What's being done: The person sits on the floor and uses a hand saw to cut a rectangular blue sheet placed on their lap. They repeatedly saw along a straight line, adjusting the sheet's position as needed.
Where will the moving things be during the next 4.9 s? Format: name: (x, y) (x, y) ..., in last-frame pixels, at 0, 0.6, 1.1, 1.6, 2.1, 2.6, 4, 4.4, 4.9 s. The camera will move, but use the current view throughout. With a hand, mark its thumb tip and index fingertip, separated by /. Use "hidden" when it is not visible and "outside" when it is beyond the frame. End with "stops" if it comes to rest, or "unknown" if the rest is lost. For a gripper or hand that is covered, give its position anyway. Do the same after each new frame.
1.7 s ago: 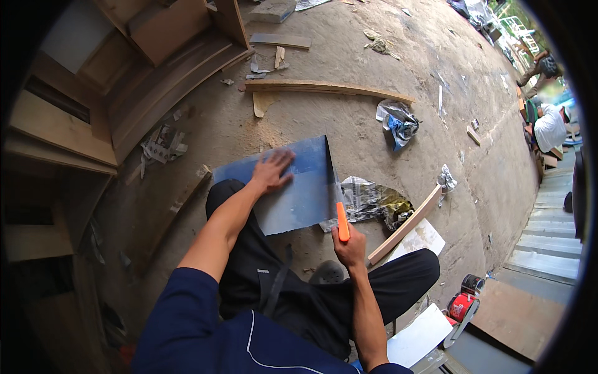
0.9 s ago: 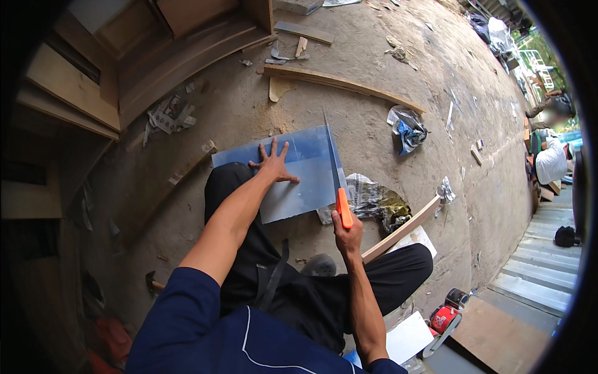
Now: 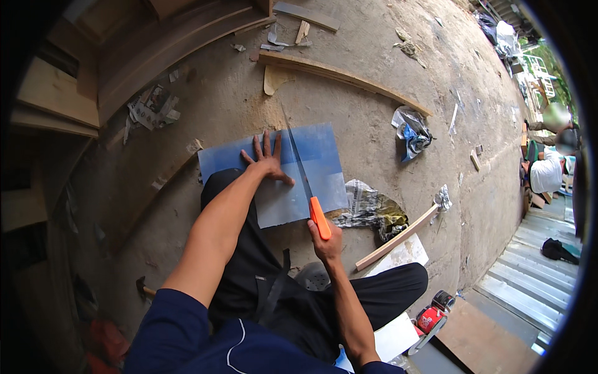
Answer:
hand saw with orange handle: (307, 182) (303, 179) (303, 179) (305, 179) (308, 198) (308, 204) (303, 182) (308, 196) (310, 197)
rectangular blue sheet: (282, 175) (281, 174) (282, 172) (283, 177) (284, 184) (282, 192) (288, 191) stops
left hand: (291, 186)/(275, 135) (284, 153)/(272, 132) (270, 133)/(261, 126) (276, 135)/(268, 130) (282, 145)/(270, 141) (282, 151)/(276, 147) stops
right hand: (310, 221)/(315, 229) (305, 219)/(310, 224) (306, 218)/(310, 223) (307, 218)/(315, 226) (308, 234)/(315, 241) (308, 245)/(314, 254) (302, 218)/(308, 225) (310, 238)/(315, 244) (312, 237)/(318, 244)

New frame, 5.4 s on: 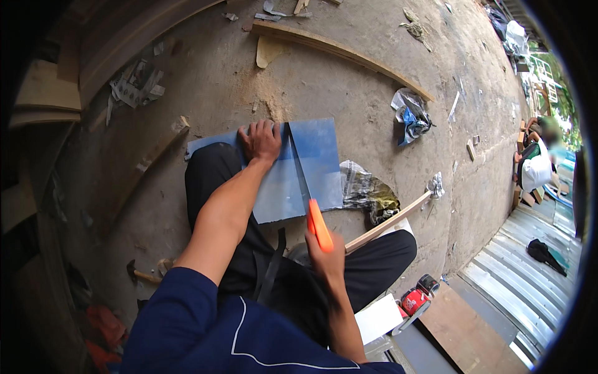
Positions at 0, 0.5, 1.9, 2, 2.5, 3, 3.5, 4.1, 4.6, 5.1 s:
hand saw with orange handle: (306, 189) (299, 161) (308, 202) (307, 190) (300, 168) (307, 196) (302, 196) (303, 190) (302, 188) (305, 183)
rectangular blue sheet: (278, 172) (278, 174) (279, 169) (281, 169) (279, 173) (280, 167) (277, 163) (274, 160) (276, 160) (279, 163)
left hand: (277, 124)/(271, 125) (280, 127)/(273, 127) (274, 119)/(265, 121) (276, 118)/(267, 120) (281, 124)/(273, 126) (276, 119)/(268, 121) (269, 113)/(260, 116) (266, 112)/(258, 115) (267, 112)/(258, 115) (271, 113)/(264, 117)
right hand: (307, 229)/(312, 239) (294, 201)/(300, 210) (308, 248)/(312, 252) (306, 230)/(310, 235) (295, 205)/(300, 212) (307, 244)/(311, 248) (300, 243)/(304, 245) (299, 229)/(302, 229) (300, 228)/(305, 230) (305, 226)/(309, 230)

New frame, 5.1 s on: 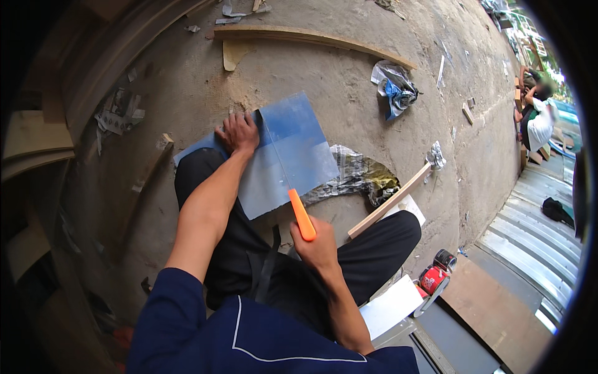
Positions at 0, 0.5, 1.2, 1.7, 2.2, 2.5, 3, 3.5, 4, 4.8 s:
hand saw with orange handle: (286, 177) (284, 157) (291, 183) (291, 181) (286, 171) (285, 167) (289, 169) (290, 174) (285, 171) (290, 178)
left hand: (248, 113)/(244, 117) (255, 115)/(252, 118) (254, 114)/(250, 118) (255, 115)/(251, 118) (256, 118)/(253, 120) (258, 118)/(253, 116) (266, 185)/(254, 125) (265, 192)/(253, 130) (268, 181)/(246, 124) unknown
right hand: (292, 220)/(298, 224) (289, 198)/(296, 204) (299, 231)/(305, 236) (296, 225)/(302, 231) (287, 209)/(294, 213) (287, 206)/(293, 211) (293, 208)/(298, 212) (289, 216)/(296, 221) (289, 215)/(294, 217) (290, 222)/(296, 225)

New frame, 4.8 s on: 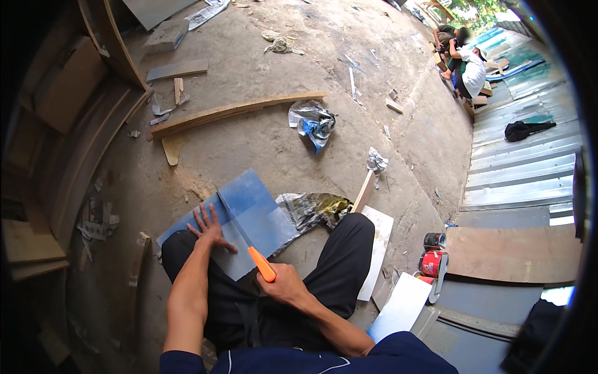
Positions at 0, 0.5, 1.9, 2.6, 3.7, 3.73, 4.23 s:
hand saw with orange handle: (245, 237) (245, 237) (239, 224) (238, 223) (239, 229) stops
right hand: (257, 271)/(265, 273) (258, 267)/(265, 267) (252, 253)/(259, 254) (251, 251)/(258, 252) (249, 258)/(255, 257) (250, 258)/(256, 258) (251, 262)/(258, 263)

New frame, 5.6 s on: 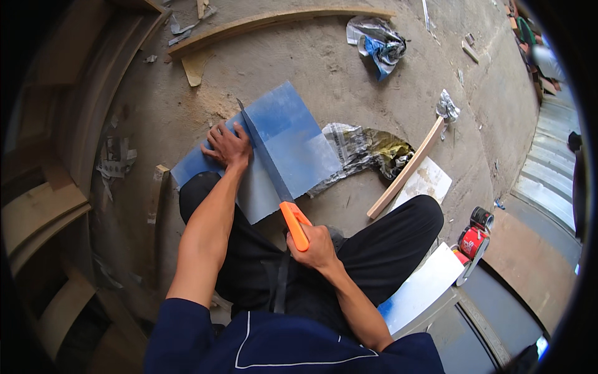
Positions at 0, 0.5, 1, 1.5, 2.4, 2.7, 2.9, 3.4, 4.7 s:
hand saw with orange handle: (276, 180) (282, 180) (291, 207) (302, 212) (313, 218) (315, 210) (313, 211) (313, 216) (307, 188)
rectangular blue sheet: (263, 155) (264, 172) (258, 205) (272, 199) (273, 202) (273, 202) (273, 202) (270, 206) (265, 218)
blue-stained wedge-shaped block: hidden hidden hidden hidden (242, 191) (220, 184) (220, 186) (209, 209) (209, 209)
left hand: (235, 124)/(223, 122) (243, 128)/(225, 125) (247, 151)/(223, 146) (245, 139)/(236, 146) (255, 147)/(249, 141) (228, 149)/(224, 150) (228, 150)/(221, 148) (254, 151)/(226, 145) (273, 165)/(257, 158)
right hand: (290, 234)/(297, 236) (300, 224)/(309, 224) (309, 250)/(318, 252) (312, 254)/(320, 256) (325, 263)/(332, 267) (326, 259)/(333, 263) (324, 260)/(333, 262) (331, 268)/(338, 269) (321, 259)/(327, 263)

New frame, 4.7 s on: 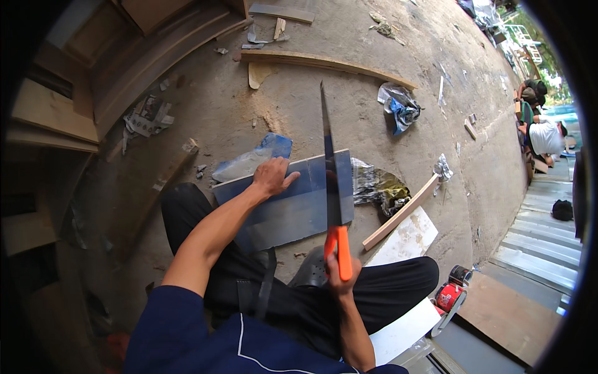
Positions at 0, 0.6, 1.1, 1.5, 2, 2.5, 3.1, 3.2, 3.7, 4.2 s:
hand saw with orange handle: (333, 187) (372, 138) (336, 176) (353, 171) (346, 155) (331, 146) (313, 102) (310, 103) (346, 104) (361, 135)
rectangular blue sheet: (290, 204) (291, 229) (296, 227) (297, 224) (297, 222) (295, 222) (262, 191) (261, 188) (265, 191) (270, 190)
blue-stained wedge-shaped block: (256, 157) (256, 157) (256, 157) (262, 171) (263, 173) (259, 142) stops
left hand: (298, 174)/(286, 166) (312, 215)/(291, 207) (262, 184)/(252, 179) (236, 193)/(231, 164) (240, 191)/(228, 185) (232, 199)/(230, 202) (212, 162)/(206, 166) (214, 160)/(209, 163) (222, 158)/(214, 155) (254, 149)/(238, 149)
right hand: (329, 254)/(332, 260) (370, 203)/(380, 176) (362, 211)/(368, 200) (377, 208)/(381, 199) (380, 204)/(383, 194) (374, 186)/(372, 174) (313, 130)/(319, 126) (314, 130)/(321, 125) (348, 137)/(355, 129) (365, 172)/(371, 158)

